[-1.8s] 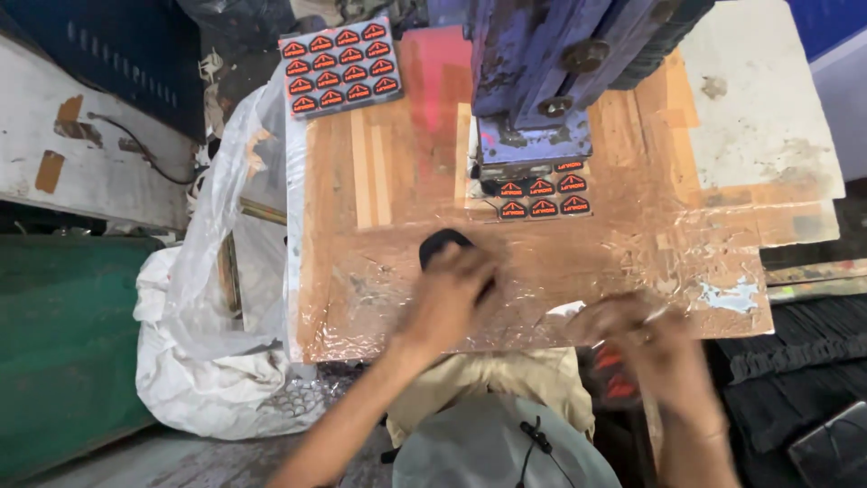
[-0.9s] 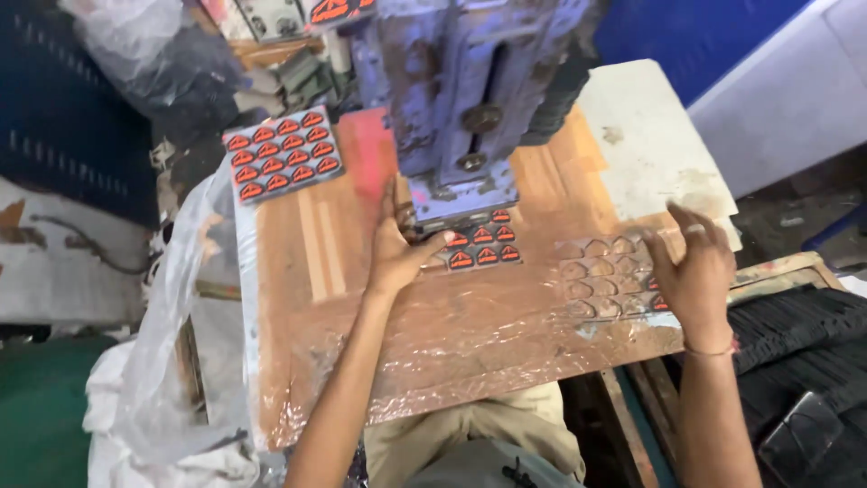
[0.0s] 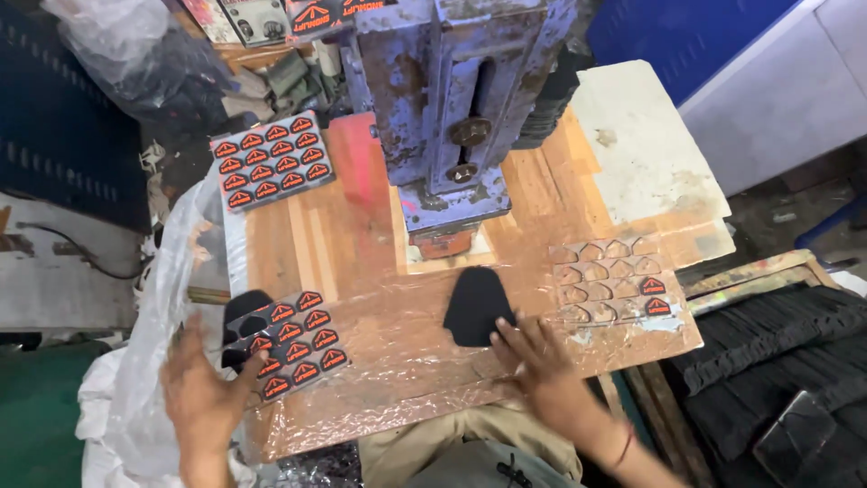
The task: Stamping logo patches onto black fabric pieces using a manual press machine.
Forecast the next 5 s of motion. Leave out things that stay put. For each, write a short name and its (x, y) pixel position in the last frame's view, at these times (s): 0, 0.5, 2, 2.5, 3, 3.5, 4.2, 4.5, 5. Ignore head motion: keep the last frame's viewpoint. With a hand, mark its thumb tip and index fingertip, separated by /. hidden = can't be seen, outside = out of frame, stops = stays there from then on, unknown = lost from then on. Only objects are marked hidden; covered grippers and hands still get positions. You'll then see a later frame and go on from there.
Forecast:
clear logo patch sheet, nearly empty: (610, 281) (610, 281) (610, 281) (610, 281) (643, 295) (384, 264) (397, 227) (393, 229) (392, 232)
black fabric piece: (477, 306) (445, 236) (421, 246) (435, 244) (430, 249) stops
left hand: (273, 352)/(218, 314) (445, 279)/(428, 234) unknown
right hand: (519, 366)/(524, 324) (471, 284)/(471, 229) (458, 279)/(456, 239) (461, 284)/(464, 242) (697, 317)/(698, 314) (442, 265)/(434, 247) (458, 252)/(459, 234) (457, 252)/(459, 236) (460, 259)/(459, 243)

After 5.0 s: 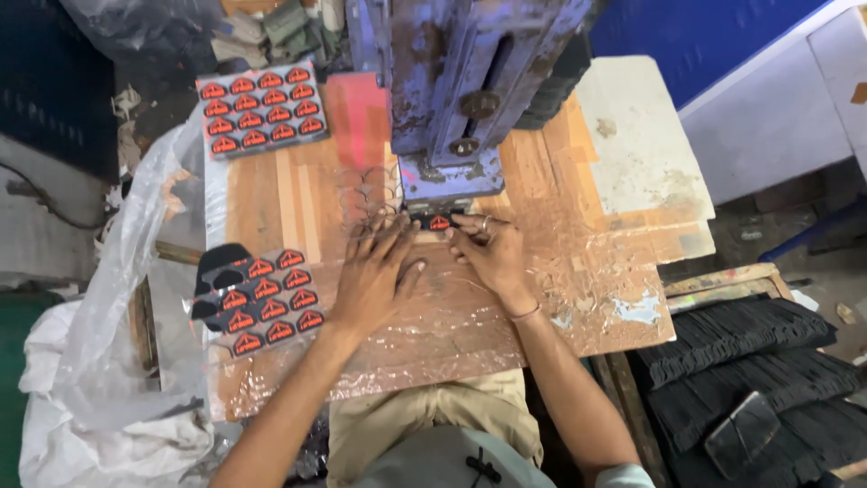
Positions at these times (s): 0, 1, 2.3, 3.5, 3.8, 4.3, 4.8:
clear logo patch sheet, nearly empty: (386, 198) (375, 202) (376, 198) (246, 267) (250, 289) stops
clear logo patch sheet, partly used: (260, 302) (424, 297) (559, 265) (581, 264) (581, 264) (581, 264) (636, 284)
black fabric piece: (222, 283) (380, 277) hidden hidden hidden hidden hidden
black fabric piece: (435, 220) (435, 220) (424, 213) (275, 254) stops
black fabric piece: hidden hidden hidden (462, 282) (434, 211) (432, 214) (431, 218)
left hand: (418, 263)/(409, 224) (396, 255)/(398, 254) (399, 248)/(395, 215) (306, 306)/(283, 271) (417, 254)/(402, 202) (422, 263)/(411, 220) (421, 264)/(410, 223)
right hand: (451, 233)/(451, 217) (464, 274)/(464, 262) (591, 244)/(600, 231) (472, 355)/(473, 315) (451, 274)/(454, 219) (452, 262)/(455, 218) (672, 310)/(675, 303)

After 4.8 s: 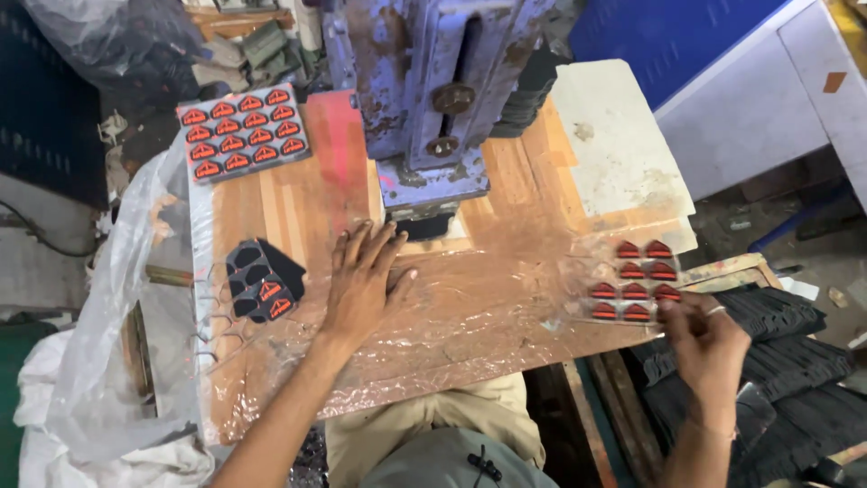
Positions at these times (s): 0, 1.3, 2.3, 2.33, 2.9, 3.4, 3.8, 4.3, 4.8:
clear logo patch sheet, nearly empty: (241, 306) (241, 306) (371, 339) (369, 341) (491, 368) (518, 273) (556, 269) (563, 263) (563, 263)
clear logo patch sheet, partly used: (626, 281) (444, 222) (441, 221) (441, 221) (441, 221) (441, 221) (432, 216) (352, 269) (254, 302)
black fabric piece: (264, 279) (264, 279) (384, 297) (383, 296) (397, 300) (174, 313) hidden hidden hidden
black fabric piece: (423, 226) (423, 226) (423, 226) (423, 226) (423, 226) (423, 226) (395, 215) (315, 267) (216, 309)
black fabric piece: hidden hidden hidden hidden hidden hidden hidden (532, 67) (450, 285)
left hand: (412, 273)/(399, 233) (408, 273)/(400, 234) (382, 291)/(374, 282) (381, 289)/(373, 282) (414, 299)/(408, 283) (211, 314)/(179, 285) (414, 218)/(369, 159) (337, 286)/(288, 238) (249, 321)/(142, 284)
right hand: (663, 304)/(666, 296) (476, 219)/(482, 197) (402, 300)/(396, 275) (401, 299)/(395, 278) (494, 363)/(486, 359) (567, 253)/(572, 243) (600, 251)/(609, 235) (520, 94)/(526, 63) (471, 356)/(473, 313)

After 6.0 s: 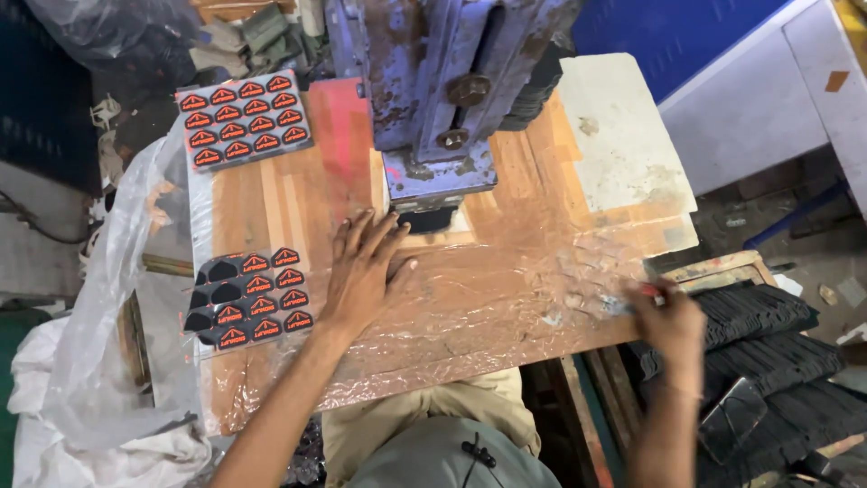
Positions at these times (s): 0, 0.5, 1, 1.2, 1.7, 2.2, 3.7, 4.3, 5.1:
clear logo patch sheet, nearly empty: (603, 278) (361, 271) (376, 183) (375, 189) (361, 195) stops
clear logo patch sheet, partly used: (249, 298) (249, 298) (249, 298) (249, 298) (249, 298) (249, 298) (416, 301) (529, 252) (571, 260)
black fabric piece: (217, 296) (217, 296) (217, 296) (217, 296) (217, 296) (217, 296) (399, 299) (299, 279) hidden
left hand: (413, 263)/(404, 225) (411, 268)/(403, 235) (415, 264)/(406, 224) (419, 264)/(407, 221) (418, 264)/(405, 222) (420, 267)/(405, 220) (400, 264)/(404, 273) (349, 303)/(349, 281) (396, 241)/(409, 220)
right hand: (625, 285)/(654, 272) (415, 243)/(398, 225) (444, 205)/(447, 208) (434, 209)/(445, 222) (453, 250)/(457, 227) (440, 255)/(445, 214) (443, 279)/(434, 267) (561, 256)/(563, 243) (557, 168)/(581, 130)

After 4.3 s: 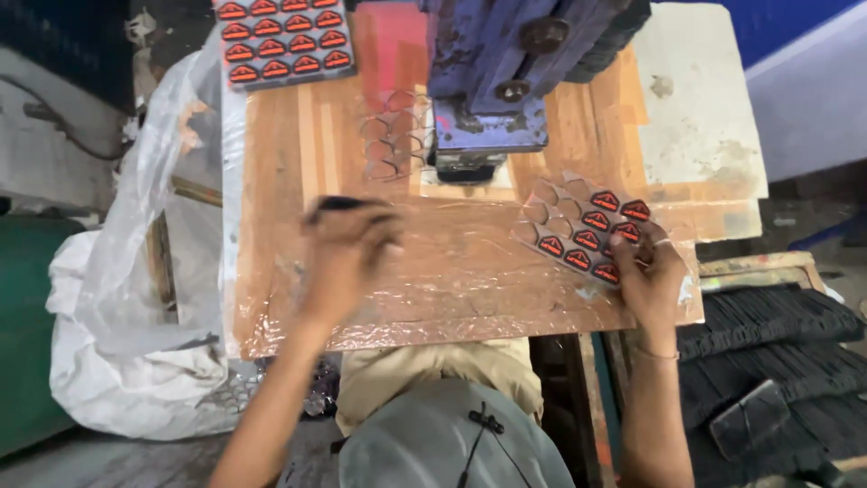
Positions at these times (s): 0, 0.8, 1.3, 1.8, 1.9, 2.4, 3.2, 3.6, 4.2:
clear logo patch sheet, nearly empty: (404, 136) (414, 139) (290, 205) (281, 209) stops
clear logo patch sheet, partly used: (589, 230) (644, 246) (644, 246) (644, 246) (644, 246) (644, 246) (499, 183) (514, 162) (516, 161)
black fabric piece: (465, 169) (477, 169) (329, 206) (316, 206) stops
black fabric piece: hidden hidden (662, 87) (481, 177) stops
left hand: (391, 251)/(394, 228) (445, 196)/(463, 176) (312, 256)/(321, 237) (463, 219)/(453, 163) (464, 217)/(457, 166) (467, 218)/(458, 178) (459, 221)/(461, 174) (469, 225)/(458, 173) (467, 225)/(456, 176)
right hand: (617, 242)/(622, 229) (641, 143)/(681, 104) (652, 108)/(664, 105) (491, 239)/(505, 183) (491, 232)/(503, 178) (525, 233)/(539, 202) (542, 201)/(544, 163) (544, 162)/(542, 140) (544, 166)/(540, 152)

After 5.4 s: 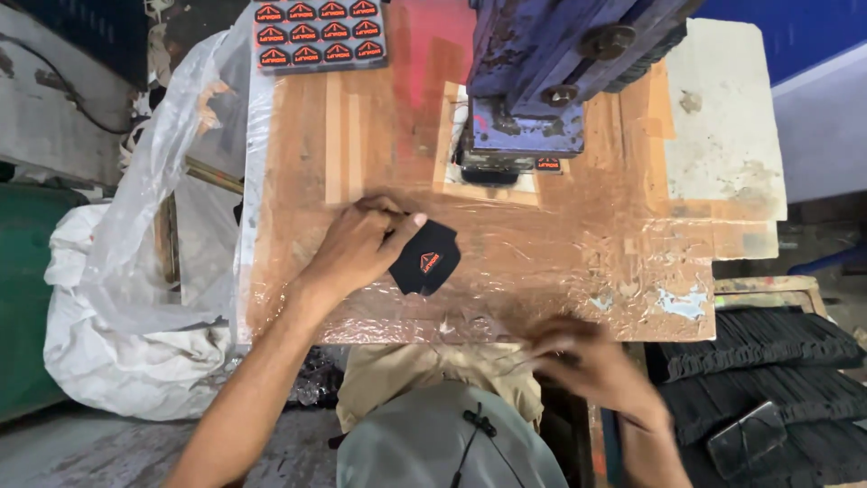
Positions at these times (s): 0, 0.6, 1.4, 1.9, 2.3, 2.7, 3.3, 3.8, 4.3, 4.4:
clear logo patch sheet, partly used: (522, 163) (522, 163) (522, 163) (522, 163) (504, 158) (492, 163) (317, 201) (306, 209) stops
full logo patch sheet: (320, 27) (320, 27) (325, 17) (510, 277) (637, 240) (654, 250) (654, 250) (654, 250) (665, 256) (699, 284)
black fabric piece: (424, 256) (248, 215) hidden hidden hidden hidden hidden hidden hidden hidden
black fabric piece: (489, 174) (489, 174) (489, 174) (489, 174) (482, 168) (460, 155) (292, 223) (279, 227) stops
black fabric piece: hidden hidden hidden hidden hidden (658, 34) (511, 241) (495, 175) stops
left hand: (421, 220)/(404, 229) (287, 216)/(273, 187) (334, 82)/(313, 28) (472, 312)/(500, 288) (472, 163)/(441, 94) (474, 176)/(459, 99) (317, 235)/(236, 159) (472, 221)/(469, 172) stops
right hand: (531, 365)/(530, 353) (450, 388)/(442, 368) (529, 276)/(529, 269) (560, 264)/(545, 251) (662, 204)/(719, 170) (632, 58)/(657, 18) (510, 319)/(523, 271) (506, 220)/(516, 177) (658, 262)/(715, 251) (714, 300)/(733, 299)

